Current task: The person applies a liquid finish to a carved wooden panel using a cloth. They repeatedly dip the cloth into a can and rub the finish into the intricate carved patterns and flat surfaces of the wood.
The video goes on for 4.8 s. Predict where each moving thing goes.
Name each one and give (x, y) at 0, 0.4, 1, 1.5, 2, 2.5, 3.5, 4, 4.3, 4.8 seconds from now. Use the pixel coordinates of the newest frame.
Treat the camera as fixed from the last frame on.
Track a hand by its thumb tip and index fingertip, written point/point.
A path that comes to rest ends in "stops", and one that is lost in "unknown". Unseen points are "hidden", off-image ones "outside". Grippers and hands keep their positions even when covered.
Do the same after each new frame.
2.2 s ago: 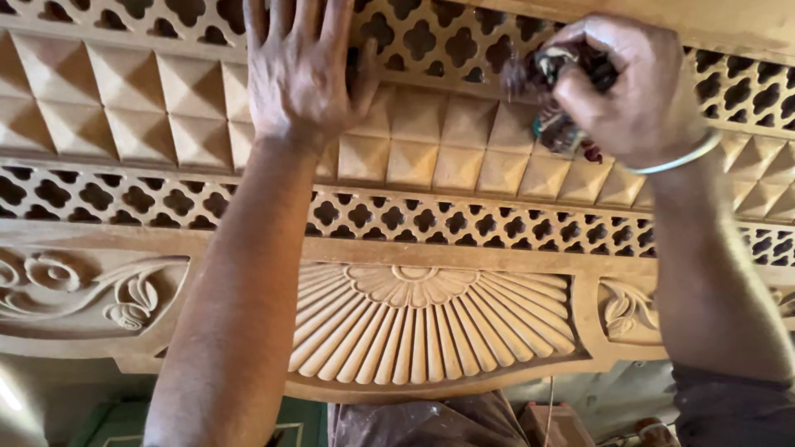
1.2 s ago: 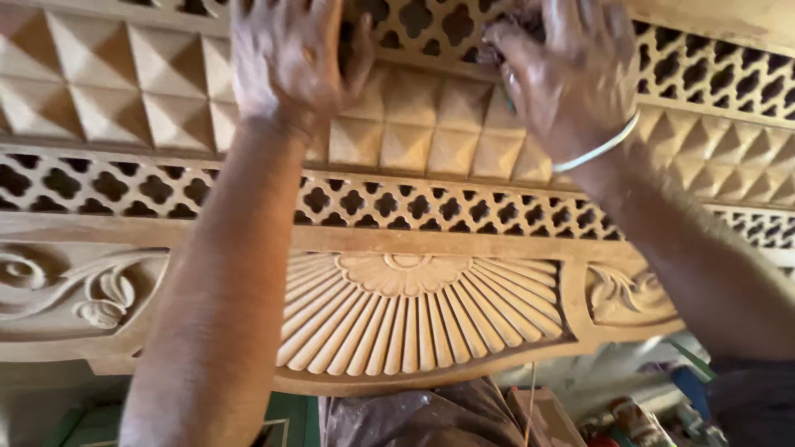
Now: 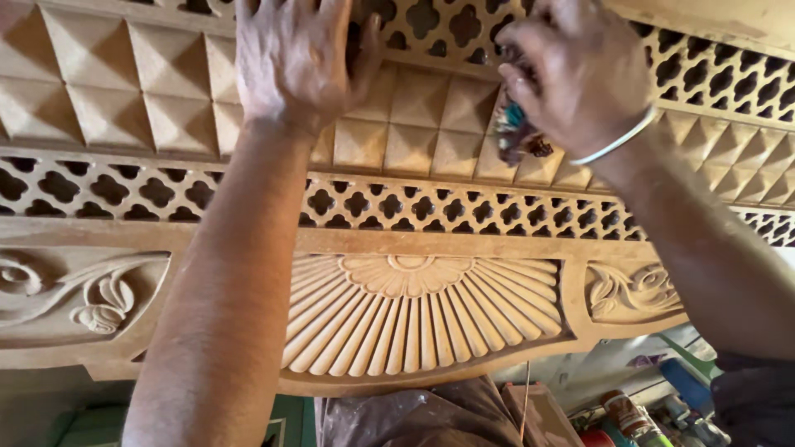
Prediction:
brown patterned cloth rag: (519, 118) (542, 108) (499, 71) (553, 91) (440, 95) (500, 66) (472, 71) (491, 77) (489, 74) (430, 25)
right hand: (505, 64)/(522, 34) (541, 63)/(564, 36) (509, 61)/(536, 33) (599, 117)/(600, 97) (501, 29)/(504, 22) (390, 7)/(396, 14) outside outside outside outside

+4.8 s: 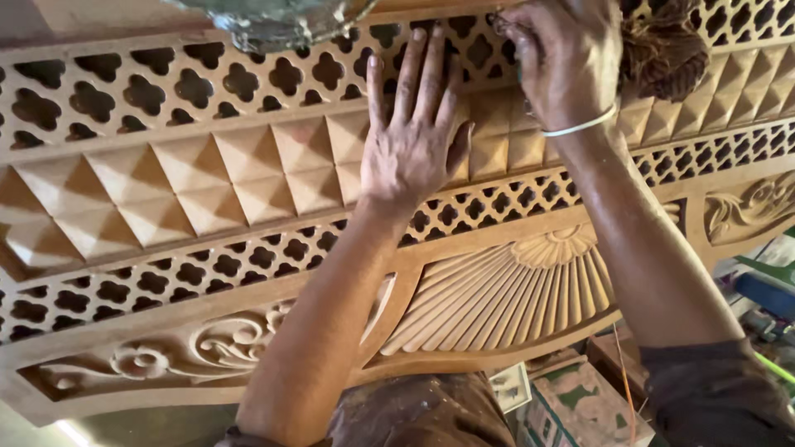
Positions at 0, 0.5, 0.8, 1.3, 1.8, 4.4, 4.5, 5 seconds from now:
brown patterned cloth rag: (656, 52) (651, 53) (614, 73) (611, 71) (558, 71) (551, 86) (556, 87) (541, 95)
left hand: (475, 126)/(457, 60) (474, 126)/(459, 59) (465, 136)/(457, 70) (341, 154)/(326, 98) (344, 168)/(326, 106) (145, 87)/(77, 29) (224, 122)/(193, 70) (340, 185)/(326, 157)
right hand: (515, 17)/(507, 13) (505, 19)/(496, 20) outside (449, 40)/(443, 26) (386, 34)/(382, 27) (371, 66)/(372, 71) (377, 57)/(377, 63) (375, 80)/(373, 70)

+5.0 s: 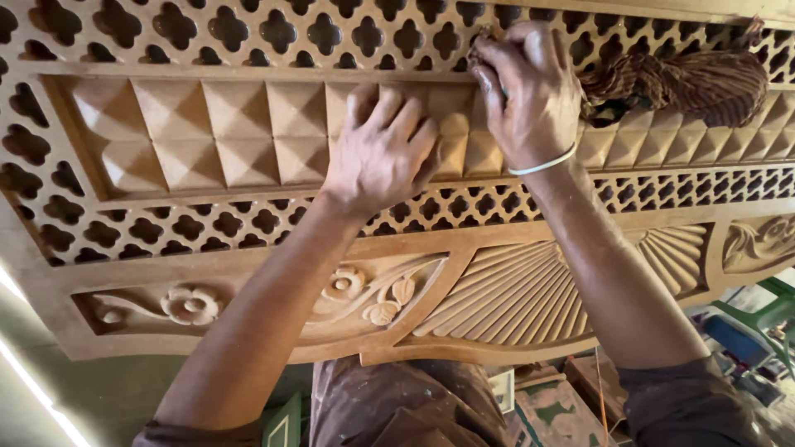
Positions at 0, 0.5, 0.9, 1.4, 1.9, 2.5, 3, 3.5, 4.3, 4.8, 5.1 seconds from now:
brown patterned cloth rag: (665, 87) (666, 90) (650, 98) (637, 94) (637, 74) (634, 66) (674, 86) (450, 86) (409, 112) (403, 118) (417, 125)
left hand: (435, 152)/(429, 123) (436, 146)/(431, 104) (436, 148)/(428, 106) (435, 149)/(427, 108) (417, 155)/(416, 113) (326, 147)/(321, 97) (333, 152)/(327, 102) (263, 172)/(254, 138) (131, 91)/outside (137, 89)/(55, 7) (132, 86)/(42, 6)
right hand: (491, 55)/(496, 44) (500, 64)/(494, 48) (471, 68)/(475, 56) (461, 65)/(468, 65) (474, 58)/(475, 52) (474, 60)/(476, 36) (602, 74)/(606, 56) (275, 56)/(257, 18) (196, 23)/(205, 25) (213, 21)/(222, 28) outside

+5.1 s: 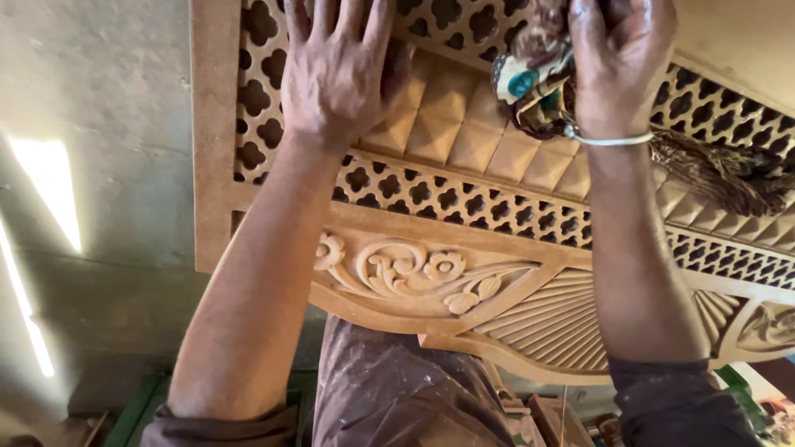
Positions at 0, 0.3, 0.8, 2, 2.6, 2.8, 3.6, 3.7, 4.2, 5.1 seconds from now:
brown patterned cloth rag: (665, 149) (661, 152) (666, 148) (664, 147) (671, 142) (677, 131) (612, 97) (605, 97) (589, 103) (578, 110)
left hand: (410, 45)/outside (404, 45)/outside (402, 44)/outside (406, 49)/outside (401, 44)/outside (409, 50)/outside (392, 175)/(404, 132) (392, 177)/(403, 132) (386, 181)/(403, 134) (386, 199)/(402, 158)
right hand: outside outside outside outside outside outside (425, 37)/(423, 16) (416, 45)/(426, 29) (419, 42)/(418, 26) (415, 8)/(414, 11)

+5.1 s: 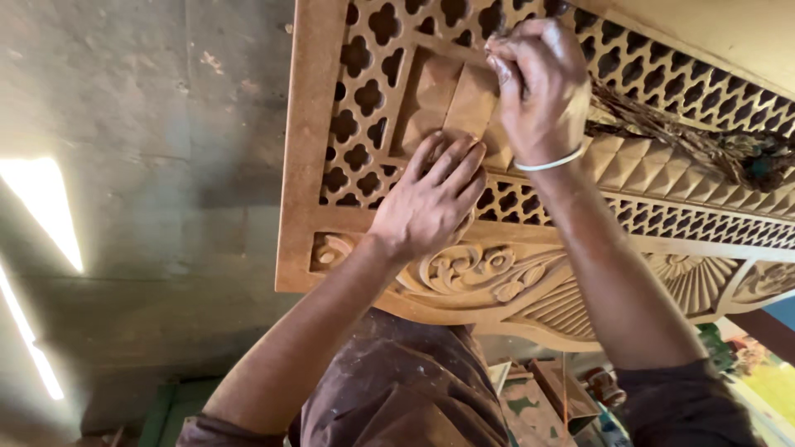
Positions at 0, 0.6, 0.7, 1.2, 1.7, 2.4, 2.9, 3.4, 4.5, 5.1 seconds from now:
brown patterned cloth rag: (671, 130) (687, 135) (683, 132) (686, 130) (681, 109) (683, 107) outside outside outside outside
left hand: (467, 211)/(477, 171) (468, 214)/(478, 174) (468, 210)/(478, 171) (471, 207)/(481, 167) (464, 209)/(479, 170) (467, 208)/(480, 168) (506, 236)/(517, 159) outside outside outside
right hand: (504, 37)/(503, 40) (570, 50)/(570, 42) (553, 37)/(561, 25) (543, 14)/(560, 11) outside outside (624, 218)/(645, 179) (686, 319)/(731, 307) outside outside

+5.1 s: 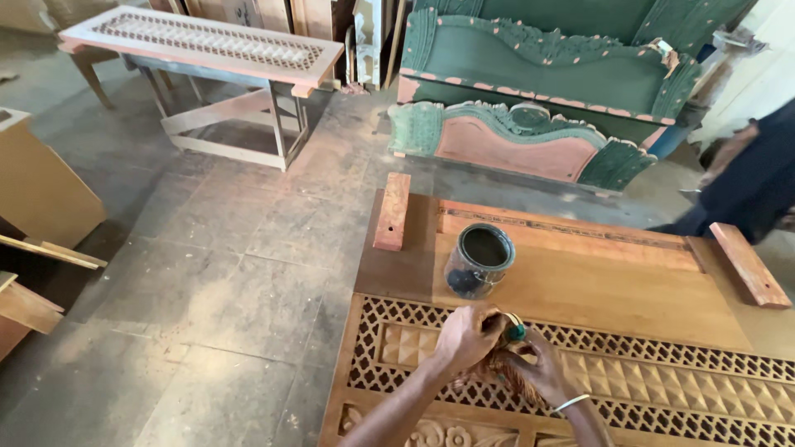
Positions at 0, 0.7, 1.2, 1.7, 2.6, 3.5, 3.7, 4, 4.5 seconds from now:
brown patterned cloth rag: (507, 350) (487, 346) (498, 363) (529, 348) (489, 330) (474, 335) (466, 328) (476, 340) (472, 334)
left hand: (503, 321)/(498, 315) (481, 331)/(481, 332) (482, 324)/(484, 316) (434, 348)/(430, 331) (426, 318)/(412, 303) stops
right hand: (508, 357)/(507, 334) (511, 333)/(510, 326) (511, 376)/(510, 360) (550, 323)/(549, 321) (446, 318)/(448, 318) (447, 309)/(447, 309) (445, 302)/(442, 304) (454, 309)/(452, 313) (447, 310)/(447, 311)

